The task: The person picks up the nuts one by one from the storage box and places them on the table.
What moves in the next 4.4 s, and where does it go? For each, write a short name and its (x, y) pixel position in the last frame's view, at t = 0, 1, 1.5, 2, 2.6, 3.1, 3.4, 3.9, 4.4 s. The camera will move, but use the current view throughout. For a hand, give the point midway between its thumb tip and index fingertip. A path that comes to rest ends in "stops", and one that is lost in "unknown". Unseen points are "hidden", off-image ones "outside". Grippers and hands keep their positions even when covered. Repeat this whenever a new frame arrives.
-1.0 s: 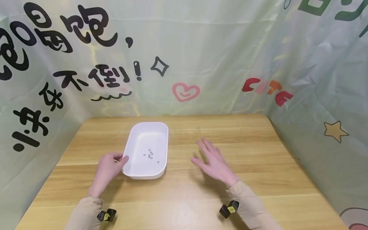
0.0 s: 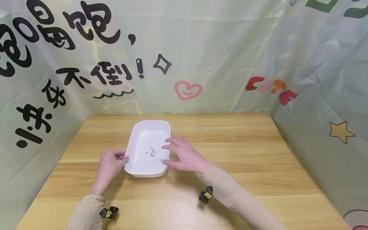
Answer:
right hand: (165, 156) (163, 160) (160, 158) (158, 157) (159, 154) (158, 157) (160, 160) (160, 158) (156, 156)

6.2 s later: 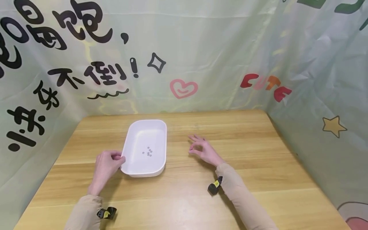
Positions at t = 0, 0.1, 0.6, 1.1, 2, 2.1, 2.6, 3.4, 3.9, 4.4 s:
small metal nut: (189, 151) (191, 152) (194, 155) (194, 155) (198, 153) stops
right hand: (192, 154) (194, 155) (197, 157) (198, 156) (199, 152) (200, 152) (200, 151) (169, 151) (155, 155) (156, 156)

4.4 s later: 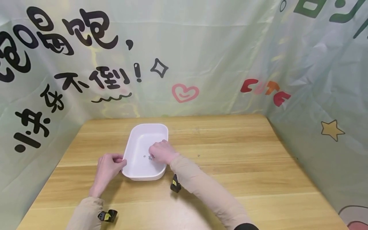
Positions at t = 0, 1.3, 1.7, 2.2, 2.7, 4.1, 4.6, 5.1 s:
small metal nut: hidden hidden hidden hidden hidden (147, 153) (161, 152) (191, 150)
right hand: (157, 158) (154, 158) (155, 161) (155, 160) (156, 160) (150, 153) (165, 153) (195, 150)

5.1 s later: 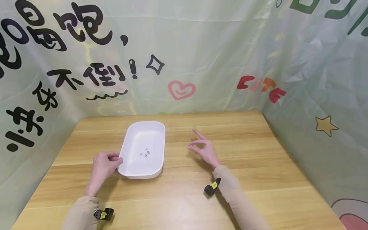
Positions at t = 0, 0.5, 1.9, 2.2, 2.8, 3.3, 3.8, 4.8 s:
small metal nut: (188, 147) (202, 149) (205, 149) stops
right hand: (192, 147) (206, 149) (207, 145) (195, 140) (155, 153) (153, 153) (151, 154) (150, 155)

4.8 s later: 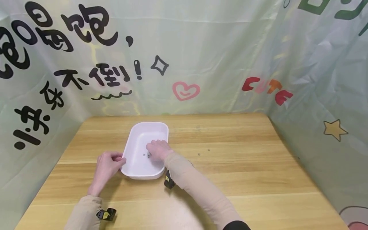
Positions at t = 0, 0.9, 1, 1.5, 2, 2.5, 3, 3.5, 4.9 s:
small metal nut: hidden (145, 149) (144, 148) (148, 149) (185, 143) (214, 150) stops
right hand: (153, 156) (148, 150) (147, 150) (150, 150) (187, 144) (218, 149) (216, 150) stops

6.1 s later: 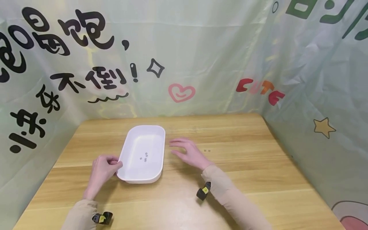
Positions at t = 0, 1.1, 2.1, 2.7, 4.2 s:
right hand: (173, 149) (149, 153) stops

